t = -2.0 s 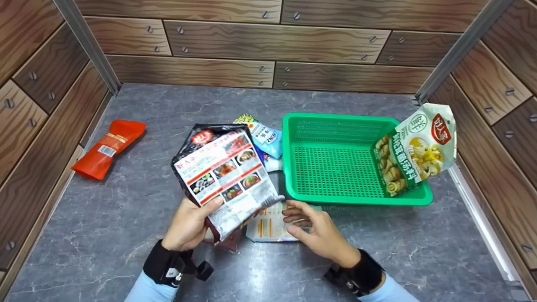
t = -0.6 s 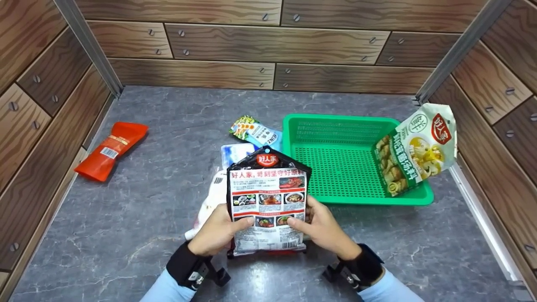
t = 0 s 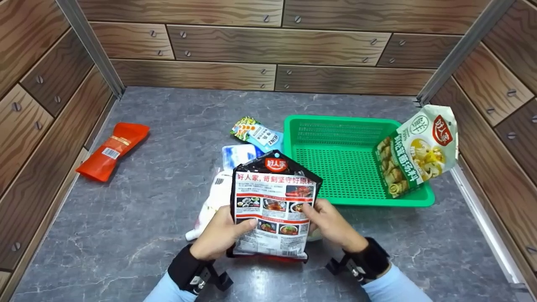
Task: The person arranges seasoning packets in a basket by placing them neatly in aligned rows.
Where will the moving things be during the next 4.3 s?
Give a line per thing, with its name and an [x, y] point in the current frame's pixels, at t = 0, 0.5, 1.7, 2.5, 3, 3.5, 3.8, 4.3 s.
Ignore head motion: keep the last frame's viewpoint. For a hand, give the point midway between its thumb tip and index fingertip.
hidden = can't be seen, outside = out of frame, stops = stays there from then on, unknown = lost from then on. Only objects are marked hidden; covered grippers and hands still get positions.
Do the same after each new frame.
black and red fish seasoning packet: [274, 208] [275, 205] [264, 175] [263, 170] [256, 166] [251, 168] [267, 175] [277, 177]
left hand: [269, 213] [268, 208] [278, 206] [263, 200] [259, 195] [259, 191] [272, 201] [278, 205]
right hand: [302, 210] [301, 201] [287, 189] [277, 194] [278, 192] [297, 180] [308, 177] [301, 190]

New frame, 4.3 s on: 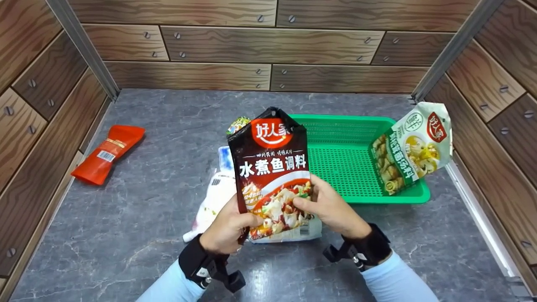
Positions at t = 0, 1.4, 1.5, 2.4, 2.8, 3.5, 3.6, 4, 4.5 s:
black and red fish seasoning packet: [274, 176] [288, 191] [289, 192] [295, 193] [297, 192] [331, 154] [338, 149] [373, 123] [396, 127]
left hand: [274, 204] [283, 205] [284, 206] [288, 203] [285, 200] [279, 194] [282, 193] [292, 191] [295, 193]
right hand: [297, 189] [317, 171] [315, 173] [319, 180] [321, 180] [360, 142] [366, 140] [392, 127] [408, 136]

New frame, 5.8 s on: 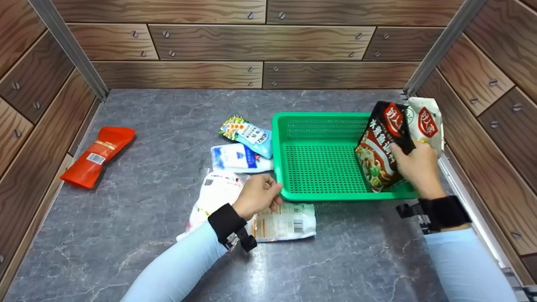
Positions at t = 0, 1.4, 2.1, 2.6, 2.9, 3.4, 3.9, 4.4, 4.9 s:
left hand: [288, 192] [282, 192] [267, 195] [254, 197] [248, 203] [238, 211] [237, 213] [240, 214] [242, 214]
right hand: [399, 151] [417, 147] [377, 162] [341, 186] [320, 203] [282, 236] [285, 226] [281, 224] [279, 220]

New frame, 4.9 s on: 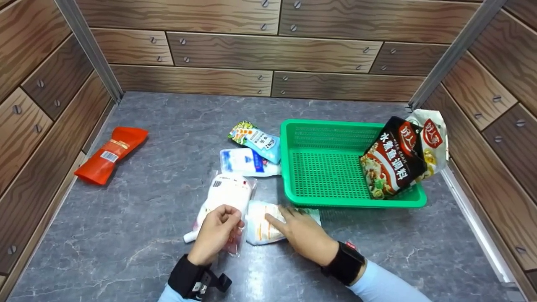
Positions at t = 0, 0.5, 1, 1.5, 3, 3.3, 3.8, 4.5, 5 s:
left hand: [249, 216] [247, 216] [245, 215] [244, 214] [207, 187] [194, 184] [196, 191] [215, 204] [217, 212]
right hand: [285, 225] [285, 223] [290, 223] [291, 222] [290, 226] [287, 227] [271, 233] [239, 245] [237, 244]

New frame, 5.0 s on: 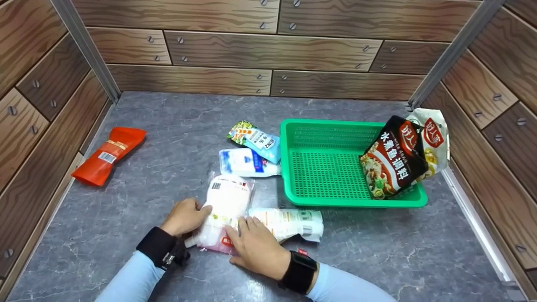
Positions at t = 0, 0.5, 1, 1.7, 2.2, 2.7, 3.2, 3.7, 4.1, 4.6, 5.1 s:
white and pink spouted pouch: [224, 213] [224, 214] [223, 214] [223, 214] [223, 214] [229, 205] [261, 197] [272, 191] [272, 190] [282, 172] [285, 166]
left hand: [216, 212] [214, 214] [215, 216] [223, 216] [217, 214] [222, 207] [248, 202] [260, 194] [258, 193] [246, 184] [271, 191]
right hand: [237, 245] [244, 250] [248, 248] [250, 243] [251, 247] [260, 220] [289, 181] [293, 184] [293, 182] [305, 173] [302, 180]

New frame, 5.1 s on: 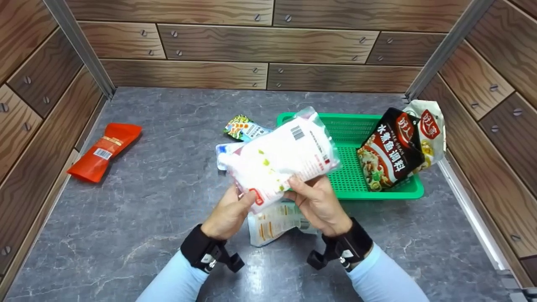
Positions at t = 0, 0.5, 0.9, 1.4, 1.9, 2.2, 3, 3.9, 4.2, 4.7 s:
white and pink spouted pouch: [281, 159] [271, 168] [271, 172] [275, 178] [277, 182] [281, 172] [281, 153] [275, 159] [278, 167] [284, 181]
left hand: [267, 184] [258, 178] [260, 178] [265, 181] [263, 169] [243, 158] [284, 177] [281, 180] [280, 186] [282, 200]
right hand: [298, 173] [299, 184] [316, 177] [324, 172] [315, 186] [321, 181] [307, 182] [304, 186] [312, 173] [300, 175]

